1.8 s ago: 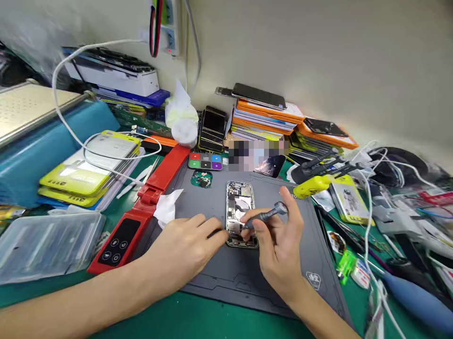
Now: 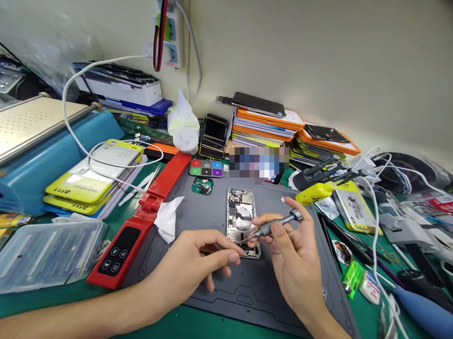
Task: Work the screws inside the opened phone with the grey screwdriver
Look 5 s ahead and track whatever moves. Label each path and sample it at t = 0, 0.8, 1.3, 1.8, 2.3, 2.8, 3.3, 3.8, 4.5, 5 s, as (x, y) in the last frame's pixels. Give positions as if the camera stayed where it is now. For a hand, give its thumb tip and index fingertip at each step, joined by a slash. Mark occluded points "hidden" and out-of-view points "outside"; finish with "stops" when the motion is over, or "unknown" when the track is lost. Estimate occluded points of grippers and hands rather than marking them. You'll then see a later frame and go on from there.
grey screwdriver: (274, 225) (274, 233) (274, 230) (273, 232) (271, 231) (268, 231) (267, 229) (266, 230) (259, 228) (252, 232)
left hand: (243, 252)/(244, 256) (242, 253)/(243, 251) (239, 249)/(245, 249) (238, 252)/(242, 253) (241, 253)/(244, 254) (240, 253)/(242, 257) (241, 253)/(242, 253) (241, 253)/(244, 256) (214, 214)/(219, 223) (217, 213)/(222, 225)
right hand: (275, 219)/(283, 201) (278, 230)/(284, 208) (278, 225)/(282, 204) (278, 226)/(281, 205) (277, 225)/(278, 204) (273, 225)/(272, 203) (271, 221)/(270, 201) (271, 222)/(270, 202) (249, 230)/(262, 207) (253, 247)/(256, 214)

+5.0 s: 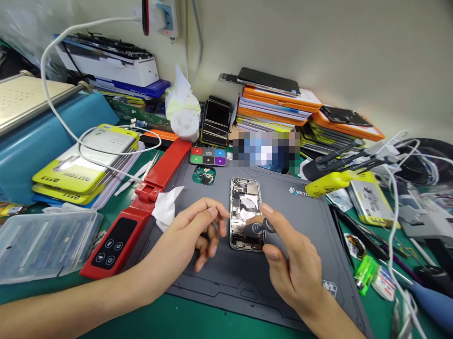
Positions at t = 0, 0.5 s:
left hand: (220, 205)/(226, 218) (225, 199)/(223, 234)
right hand: (262, 243)/(266, 207) (269, 232)/(267, 209)

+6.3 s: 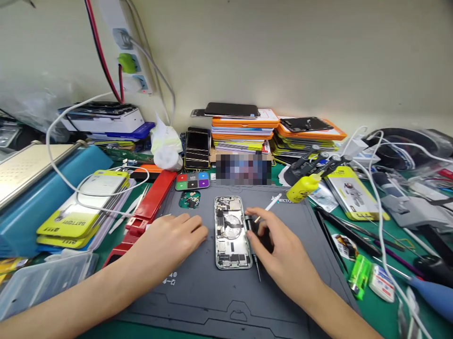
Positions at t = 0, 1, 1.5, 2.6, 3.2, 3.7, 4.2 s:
grey screwdriver: (252, 241) (266, 237) (270, 221) (272, 227) (269, 229) (254, 234) (251, 236)
slim white cigarette: (270, 206) (278, 209) (312, 214) (316, 214) (312, 216) (289, 229) (284, 232)
left hand: (195, 232)/(196, 240) (219, 262)/(207, 277) (215, 253)/(206, 279) (230, 281)/(222, 277) (222, 250)/(230, 257) (227, 259)/(232, 266) (226, 258)/(230, 266)
right hand: (254, 230)/(248, 213) (264, 234)/(255, 206) (273, 227)/(279, 195) (271, 230)/(281, 196) (265, 229)/(311, 183) (247, 240)/(289, 198) (243, 240)/(285, 201)

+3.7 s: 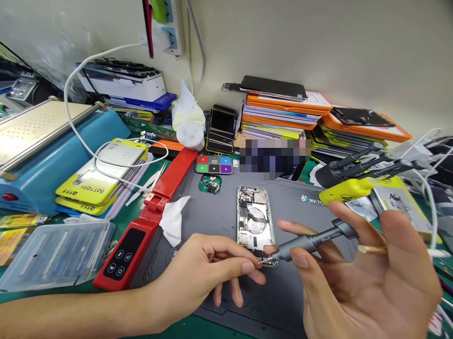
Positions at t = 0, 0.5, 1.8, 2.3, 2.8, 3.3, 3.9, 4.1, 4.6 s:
grey screwdriver: (311, 243) (308, 246) (307, 242) (298, 239) (302, 240) (300, 240) (297, 239) (298, 240) (319, 237)
slim white cigarette: (382, 250) (376, 254) (371, 248) (353, 238) (358, 241) (356, 240) (350, 235) (351, 235) (387, 243)
left hand: (259, 260)/(262, 267) (260, 259)/(260, 267) (260, 263)/(263, 268) (258, 265)/(262, 269) (260, 267)/(259, 270) (261, 269)/(262, 270) (259, 267)/(261, 270) (258, 270)/(261, 274) (259, 263)/(266, 277)
right hand: (293, 245)/(397, 209) (287, 245)/(398, 215) (292, 241)/(397, 211) (287, 239)/(373, 205) (286, 238)/(369, 212) (289, 239)/(371, 207) (290, 239)/(358, 200) (292, 240)/(359, 201) (302, 238)/(409, 212)

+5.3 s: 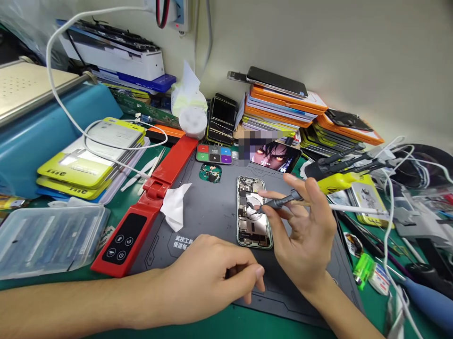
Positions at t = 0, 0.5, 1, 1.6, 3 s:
grey screwdriver: (278, 202) (269, 203) (269, 208) (271, 207) (326, 199)
slim white cigarette: (338, 207) (322, 207) (325, 214) (322, 208) (379, 187)
right hand: (268, 208)/(310, 179) (260, 210)/(291, 183) (264, 214)/(287, 191) (263, 212)/(289, 188) (314, 200)/(335, 168)

